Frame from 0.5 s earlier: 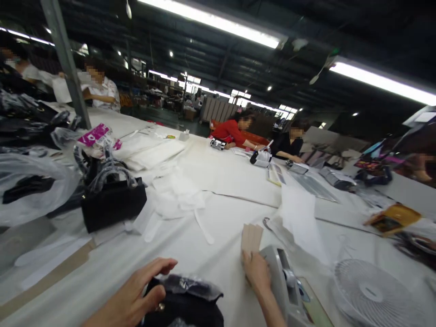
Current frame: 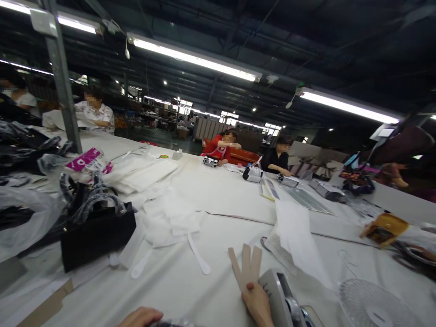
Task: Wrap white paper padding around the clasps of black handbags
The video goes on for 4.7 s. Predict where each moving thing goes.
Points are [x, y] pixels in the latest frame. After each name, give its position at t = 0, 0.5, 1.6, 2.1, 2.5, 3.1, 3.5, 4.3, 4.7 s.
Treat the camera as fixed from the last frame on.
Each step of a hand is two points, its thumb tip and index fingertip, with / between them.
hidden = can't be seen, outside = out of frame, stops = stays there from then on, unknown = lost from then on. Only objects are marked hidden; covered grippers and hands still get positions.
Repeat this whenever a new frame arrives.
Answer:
white and brown cardboard strip: [240, 271] [238, 270] [171, 325] [175, 323] [172, 322] [170, 320] outside outside outside
white and brown cardboard strip: hidden hidden [236, 266] [236, 266] [236, 266] [236, 266] [236, 266] [236, 266] [219, 268]

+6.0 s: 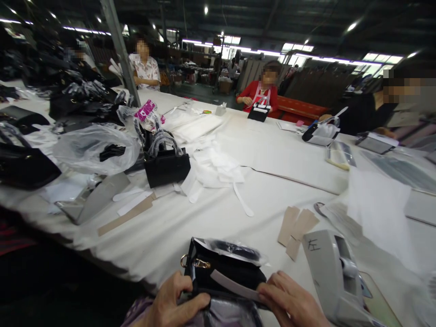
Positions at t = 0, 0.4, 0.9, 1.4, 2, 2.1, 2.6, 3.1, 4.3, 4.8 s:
black handbag with wrapped handles: [225, 280] [223, 273] [219, 262] [217, 258] [217, 254] [217, 254] [218, 255] [222, 255] [230, 265] [226, 261]
white and brown cardboard strip: [236, 286] [224, 277] [210, 266] [201, 258] [196, 249] [196, 251] [198, 249] [195, 250] [236, 275] [220, 270]
left hand: [199, 301]/[200, 292] [195, 294]/[202, 284] [195, 284]/[199, 287] [192, 281]/[197, 289] [196, 285]/[198, 289] [195, 284]/[198, 288] [195, 273]/[200, 269] [196, 272]/[205, 269] [200, 257]/[204, 269] [195, 255]/[203, 256]

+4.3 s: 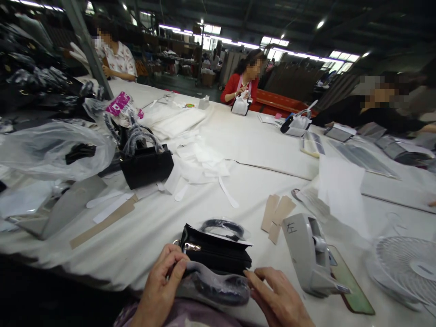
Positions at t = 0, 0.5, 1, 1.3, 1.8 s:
white and brown cardboard strip: [217, 274] [213, 268] [227, 273] [227, 275] [216, 273]
left hand: [184, 257]/[189, 268] [179, 256]/[188, 254] [189, 259]/[191, 266] [188, 261]/[190, 267] [184, 261]/[187, 269]

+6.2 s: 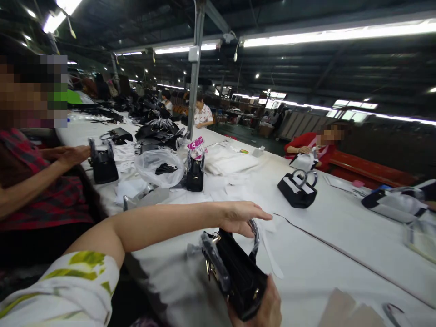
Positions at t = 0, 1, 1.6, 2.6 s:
black handbag with gold clasp: [235, 274] [241, 319] [232, 313] [237, 318]
left hand: [266, 211]/[263, 209] [228, 268]/[225, 279] [222, 261]/[225, 260] [245, 291]/[247, 288]
right hand: [235, 289]/[274, 275] [279, 322]/[290, 314] [253, 308]/[254, 292] [260, 302]/[265, 313]

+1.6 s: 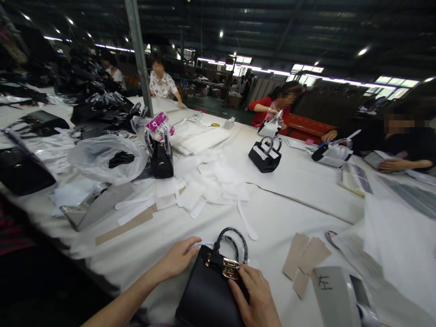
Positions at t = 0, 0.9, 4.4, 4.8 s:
left hand: [199, 245]/[203, 241] [223, 269]/[226, 266] unknown
right hand: [232, 280]/[232, 265] [238, 275]/[243, 281] [233, 253]/[225, 246] [239, 259]/[227, 240]

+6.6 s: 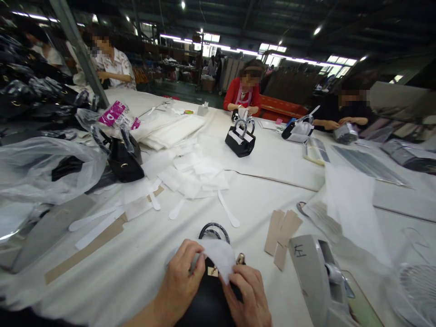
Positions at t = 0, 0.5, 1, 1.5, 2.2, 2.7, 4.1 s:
white paper padding: [217, 254] [210, 238] [208, 238] [212, 237] [213, 237] [214, 235] [213, 266]
left hand: [201, 255]/[205, 256] [199, 249]/[200, 250] [198, 249]/[200, 250] [201, 251]/[205, 251] [201, 252]/[207, 249] [202, 251]/[208, 249] [202, 280]/[208, 283]
right hand: [229, 277]/[227, 276] [219, 270]/[211, 265] [213, 265]/[215, 258] [218, 268]/[205, 273] [218, 270]/[211, 265] [222, 265]/[211, 275] [233, 286]/[219, 276]

